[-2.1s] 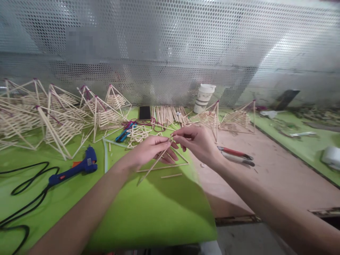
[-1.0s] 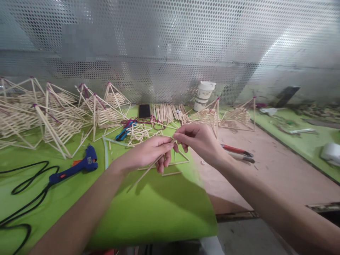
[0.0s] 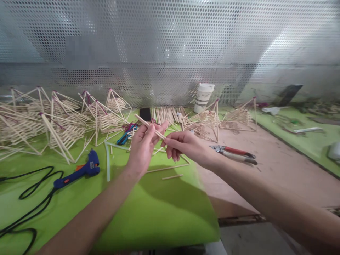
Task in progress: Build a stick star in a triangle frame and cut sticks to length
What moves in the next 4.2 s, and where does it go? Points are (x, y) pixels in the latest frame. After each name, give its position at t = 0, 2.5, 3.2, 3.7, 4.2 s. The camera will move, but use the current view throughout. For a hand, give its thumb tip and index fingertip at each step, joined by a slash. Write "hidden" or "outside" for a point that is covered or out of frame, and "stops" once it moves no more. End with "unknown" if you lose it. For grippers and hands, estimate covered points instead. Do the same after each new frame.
pruning shears with red and grey handles: (232, 154) hidden (234, 152) (218, 153) (204, 156)
thin wooden stick: (159, 135) (177, 145) (173, 140) stops
left hand: (158, 124)/(159, 131) (174, 151)/(171, 161) (171, 146)/(171, 156) (174, 144)/(175, 156) (172, 142)/(173, 154)

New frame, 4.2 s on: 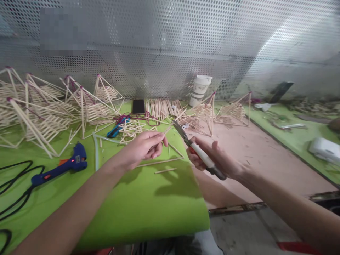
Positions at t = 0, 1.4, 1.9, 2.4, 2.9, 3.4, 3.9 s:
pruning shears with red and grey handles: (198, 150) (199, 152) (205, 159) (202, 157) (200, 156) (196, 154) (196, 155)
thin wooden stick: (166, 133) (173, 136) (181, 143) (181, 143) (176, 145) (173, 146) (173, 148)
left hand: (165, 135)/(167, 148) (171, 141)/(172, 154) (178, 149)/(178, 163) (179, 150)/(175, 162) (173, 150)/(170, 160) stops
right hand: (215, 140)/(194, 151) (219, 153)/(194, 152) (212, 174)/(189, 156) unknown

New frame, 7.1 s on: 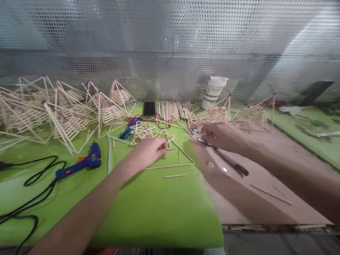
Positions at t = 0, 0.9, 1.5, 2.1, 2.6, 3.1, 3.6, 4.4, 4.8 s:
pruning shears with red and grey handles: (220, 152) (229, 147) stops
thin wooden stick: (168, 149) (158, 158) (158, 158) (158, 158) (163, 159) (170, 153) (166, 157) (175, 153) (176, 156)
thin wooden stick: hidden (181, 103) (166, 152) (164, 157) (167, 154) (173, 151) (173, 152) (181, 150) (180, 153)
left hand: (166, 153)/(165, 156) (164, 157)/(165, 161) (148, 142)/(149, 146) (154, 141)/(148, 149) (155, 159)/(153, 162) (170, 154)/(162, 161) (175, 153)/(177, 161) (177, 153)/(178, 162) (176, 156)/(177, 165)
right hand: (205, 135)/(202, 135) (184, 110)/(183, 113) (179, 145)/(180, 151) (173, 155)/(173, 156) (172, 158)/(176, 157) (177, 152)/(179, 156) (187, 149)/(184, 155) (186, 149)/(184, 151) (185, 151)/(184, 155)

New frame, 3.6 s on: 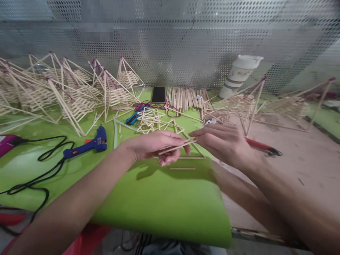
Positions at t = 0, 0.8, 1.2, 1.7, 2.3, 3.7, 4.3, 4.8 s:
thin wooden stick: (174, 148) (185, 145) (186, 148) (183, 151) (186, 150) hidden hidden (163, 144)
thin wooden stick: (183, 143) (193, 142) (191, 146) (190, 148) (191, 147) (190, 147) (195, 136) (172, 104)
left hand: (185, 145)/(187, 154) (187, 145)/(188, 155) (186, 149)/(186, 158) (186, 152)/(186, 160) (185, 152)/(187, 158) (191, 149)/(181, 159) (187, 142)/(180, 153) (167, 115)/(165, 125)
right hand: (200, 142)/(195, 147) (199, 142)/(196, 143) (198, 144)/(195, 148) (198, 150)/(194, 152) (198, 148)/(196, 151) (197, 145)/(195, 145) (256, 159)/(253, 160) (243, 151)/(245, 159)

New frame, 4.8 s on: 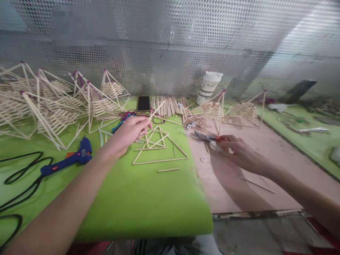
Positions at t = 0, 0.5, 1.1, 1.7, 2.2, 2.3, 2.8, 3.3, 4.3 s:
pruning shears with red and grey handles: (212, 141) (196, 141) (190, 143) (183, 143) (180, 144) (179, 144) (182, 146) (181, 144) (179, 147)
thin wooden stick: (155, 113) (168, 125) (172, 121) (171, 126) (172, 126) (172, 127) (172, 127) (170, 127) (168, 131)
left hand: (151, 123)/(150, 131) (166, 131)/(165, 139) (166, 133)/(167, 140) (168, 135)/(169, 138) (168, 136)/(170, 136) (168, 137)/(170, 136) (168, 136)/(168, 133) (165, 136)/(162, 128) (165, 140)/(170, 126)
right hand: (216, 148)/(219, 155) (205, 146)/(193, 143) (197, 145)/(193, 143) (192, 145)/(187, 144) (188, 147)/(189, 157) (188, 148)/(189, 158) (186, 156)/(193, 159) (185, 159)/(184, 156) (185, 160)/(192, 158)

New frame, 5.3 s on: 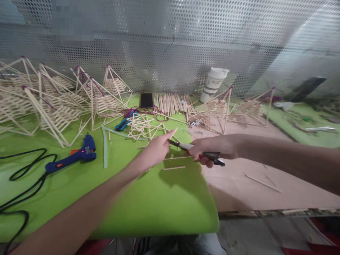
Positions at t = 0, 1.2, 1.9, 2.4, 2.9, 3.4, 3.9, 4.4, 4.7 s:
pruning shears with red and grey handles: (192, 149) (192, 146) (220, 148) (228, 149) (234, 150) (230, 152) stops
thin wooden stick: (146, 148) (146, 148) (146, 148) (146, 148) (146, 148) (146, 148) (146, 148) (160, 140) (159, 124)
small stick star: (158, 131) (158, 131) (174, 130) (172, 130) (168, 130) (148, 121) hidden hidden hidden
left hand: (170, 142)/(174, 131) (170, 144)/(173, 129) (160, 132)/(164, 124) (167, 140)/(171, 138) (168, 141)/(166, 136) (146, 131)/(143, 129) (151, 113)/(156, 114) (155, 139)/(157, 144) (161, 124)/(163, 131)
right hand: (193, 162)/(200, 158) (193, 159)/(194, 153) (211, 145)/(223, 156) unknown

